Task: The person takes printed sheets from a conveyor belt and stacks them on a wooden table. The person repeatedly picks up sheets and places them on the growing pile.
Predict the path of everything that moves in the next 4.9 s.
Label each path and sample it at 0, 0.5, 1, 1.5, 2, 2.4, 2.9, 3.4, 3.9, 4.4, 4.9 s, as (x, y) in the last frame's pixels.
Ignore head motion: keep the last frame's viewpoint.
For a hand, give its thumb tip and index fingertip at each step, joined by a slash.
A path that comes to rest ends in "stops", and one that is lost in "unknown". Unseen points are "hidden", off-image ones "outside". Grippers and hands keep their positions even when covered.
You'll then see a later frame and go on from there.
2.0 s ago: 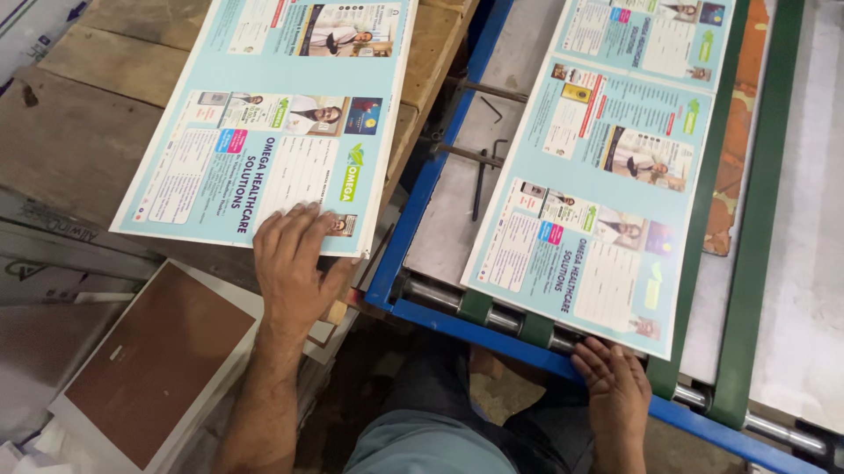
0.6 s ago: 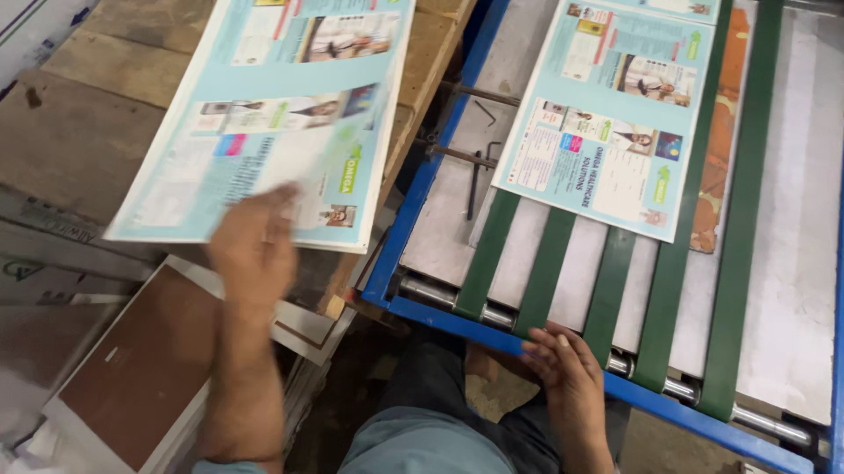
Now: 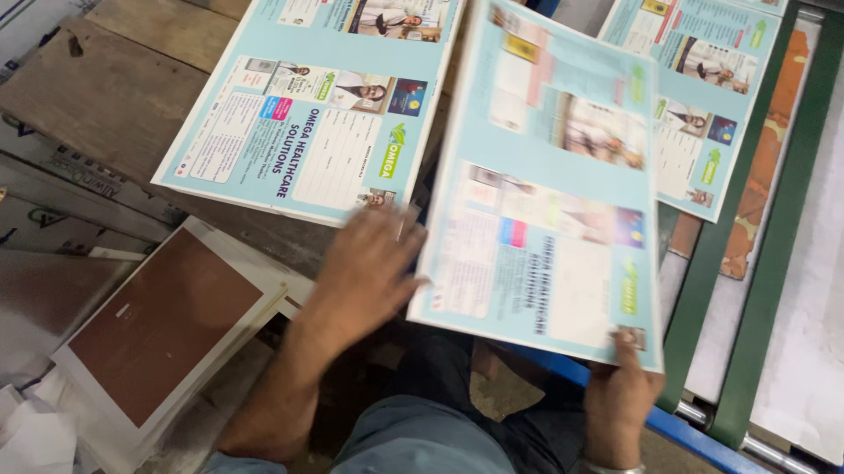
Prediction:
light blue printed sheet: (554, 182) (615, 270) (603, 267) (614, 228) (683, 71) stops
light blue printed sheet: (323, 92) (323, 92) (323, 92) (323, 92) (309, 88) (309, 87) (306, 93) (431, 161) (623, 249) (590, 287) (604, 253)
left hand: (428, 281)/(420, 229) (358, 242)/(358, 208) (358, 243)/(353, 204) (359, 243)/(342, 205) (353, 235)/(341, 202) (348, 241)/(345, 207) (323, 227)/(328, 192) (479, 361)/(486, 308) (353, 232)/(349, 193) (349, 229)/(342, 196) (356, 226)/(343, 193)
right hand: (625, 331)/(633, 320) (643, 402)/(657, 389) (623, 411)/(633, 398) (631, 369)/(632, 351) (607, 384)/(599, 369) (612, 380)/(603, 366) (600, 368)/(589, 354) (510, 328)/(501, 304) (663, 375)/(676, 366) (608, 436)/(616, 425) (627, 380)/(634, 367)

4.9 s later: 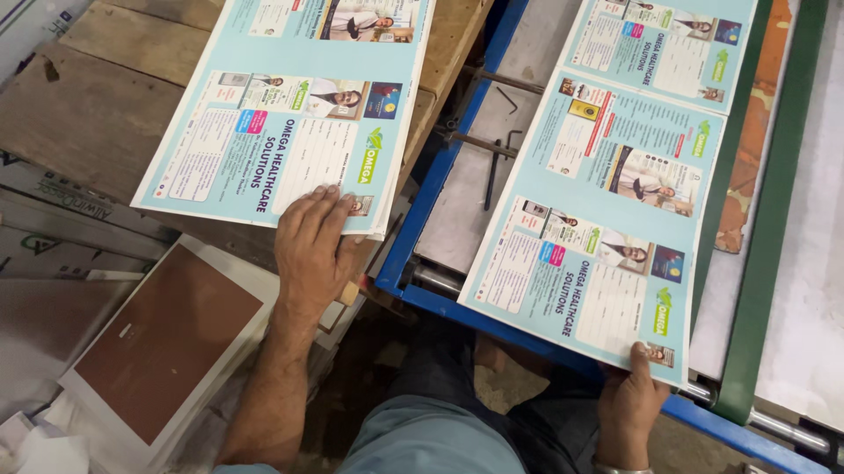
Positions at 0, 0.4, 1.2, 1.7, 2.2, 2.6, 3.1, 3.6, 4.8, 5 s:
light blue printed sheet: (604, 221) (627, 109) (627, 109) (627, 109) (627, 109) (627, 109) (627, 109) (627, 109) (627, 109) hidden
light blue printed sheet: (293, 95) (293, 95) (290, 90) (325, 94) (466, 170) (626, 226) (588, 266) (602, 225) (710, 67) (710, 67)
light blue printed sheet: hidden hidden hidden hidden (270, 107) (270, 107) (270, 107) (270, 107) (324, 107) (383, 154)
left hand: (364, 227)/(348, 197) (353, 236)/(347, 199) (326, 211)/(324, 184) (341, 218)/(352, 192) (468, 342)/(470, 293) (352, 222)/(359, 197) (361, 232)/(358, 202) (361, 232)/(356, 202) (383, 247)/(393, 219) (490, 337)/(490, 292)
right hand: (641, 346)/(646, 334) (606, 361)/(595, 348) (607, 365)/(594, 351) (596, 352)/(585, 337) (562, 307)/(571, 304) (671, 354)/(694, 338) (605, 409)/(625, 396) (629, 356)/(642, 344) (551, 337)/(538, 318) (506, 331)/(496, 302)

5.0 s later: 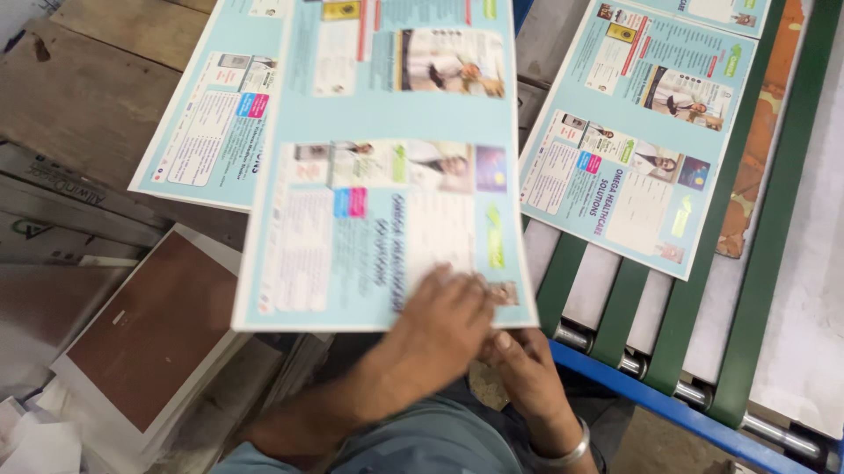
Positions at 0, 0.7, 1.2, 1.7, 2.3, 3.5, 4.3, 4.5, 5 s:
light blue printed sheet: (389, 151) (618, 219) (620, 287) (801, 413) (771, 378) outside stops
light blue printed sheet: (218, 105) (218, 105) (218, 105) (218, 105) (218, 105) (218, 105) (232, 151) (244, 184) (694, 449)
left hand: (488, 332)/(489, 288) (370, 228)/(365, 192) (366, 231)/(363, 208) (417, 281)/(401, 244) (395, 277)/(379, 241) (365, 317)/(338, 282) (268, 293)/(270, 263) (314, 342)/(327, 323) outside/(379, 398)
right hand: (504, 326)/(494, 297) (686, 362)/(686, 351) (654, 443)/(655, 428) outside (701, 436)/(686, 423) outside/(562, 460) outside/(573, 464) outside/(549, 464) outside

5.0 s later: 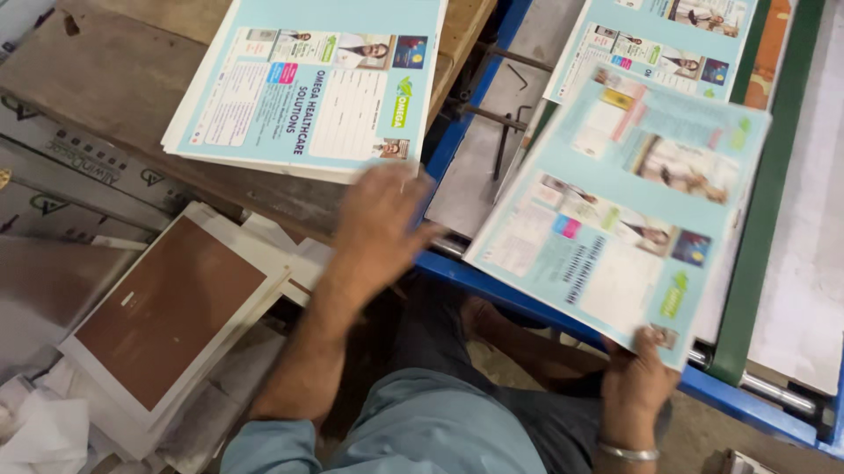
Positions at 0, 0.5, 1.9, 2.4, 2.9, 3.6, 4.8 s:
light blue printed sheet: (626, 211) (594, 244) (611, 208) stops
light blue printed sheet: (314, 68) (304, 99) (250, 152) (294, 188) (514, 274) (549, 392) (542, 368)
light blue printed sheet: hidden hidden hidden outside outside (55, 448) outside
left hand: (445, 233)/(426, 179) (376, 210)/(359, 175) (319, 282)/(306, 250) (334, 338)/(342, 307) (345, 377)/(329, 323) (267, 386)/(256, 349) outside
right hand: (646, 327)/(664, 312) (621, 388)/(628, 378) (552, 416)/(539, 403) (486, 418)/(474, 388) (588, 430)/(602, 422) outside outside

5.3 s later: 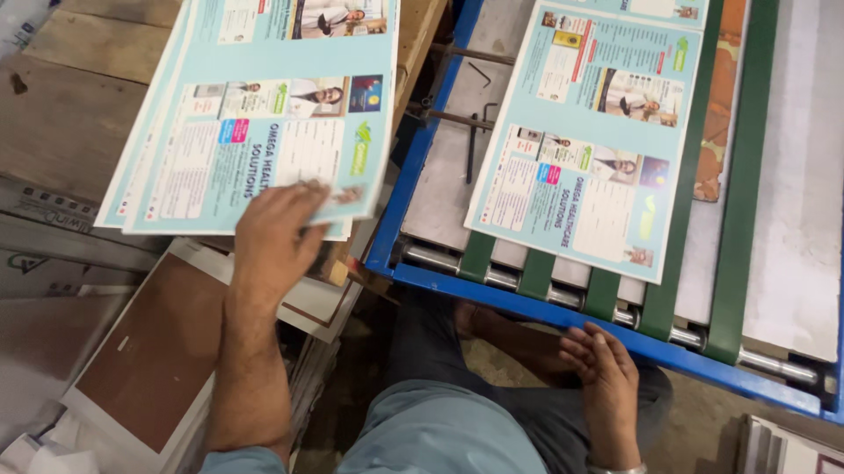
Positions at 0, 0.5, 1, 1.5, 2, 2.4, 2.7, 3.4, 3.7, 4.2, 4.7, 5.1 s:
light blue printed sheet: (270, 99) (360, 202) (514, 276) (563, 332) (529, 415) (519, 418) (516, 415) (517, 396) stops
light blue printed sheet: hidden (182, 179) (182, 179) (182, 179) (171, 249) (161, 275) (107, 312) (45, 412) (28, 461) outside outside outside
left hand: (310, 217)/(313, 187) (455, 385)/(458, 333) (275, 368)/(260, 328) (271, 418)/(250, 387) (226, 432)/(206, 403) (220, 472)/(184, 448) outside outside outside outside outside outside
right hand: (603, 337)/(589, 326) (487, 355)/(488, 311) (624, 419)/(637, 399) outside/(629, 463) outside outside outside outside outside outside outside outside

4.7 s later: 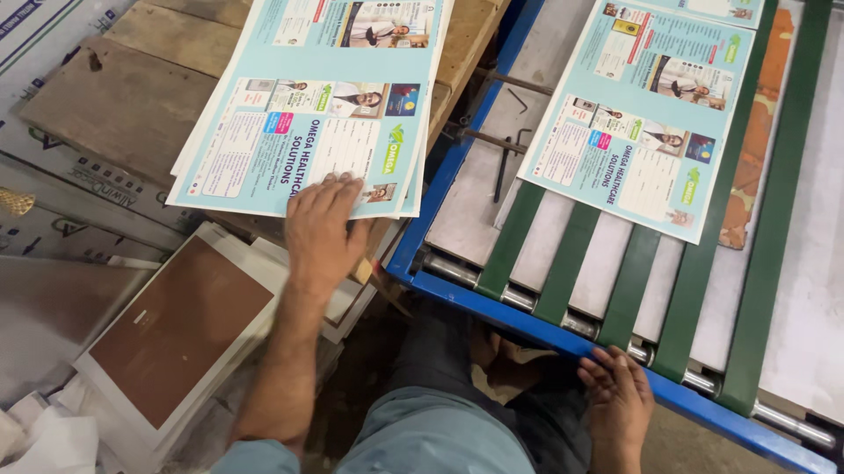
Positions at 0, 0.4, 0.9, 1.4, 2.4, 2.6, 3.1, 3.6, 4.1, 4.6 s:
light blue printed sheet: (310, 95) (346, 178) (553, 301) (524, 407) outside stops
light blue printed sheet: hidden (184, 209) (184, 209) (157, 297) (11, 456) outside outside outside outside outside
left hand: (365, 212)/(358, 180) (431, 303)/(438, 277) (364, 301)/(349, 255) (315, 330)/(305, 300) (206, 411)/(207, 386) (223, 432)/(212, 404) outside outside outside outside
right hand: (622, 359)/(613, 349) (520, 349)/(505, 322) (642, 397)/(658, 386) outside outside outside outside outside outside outside

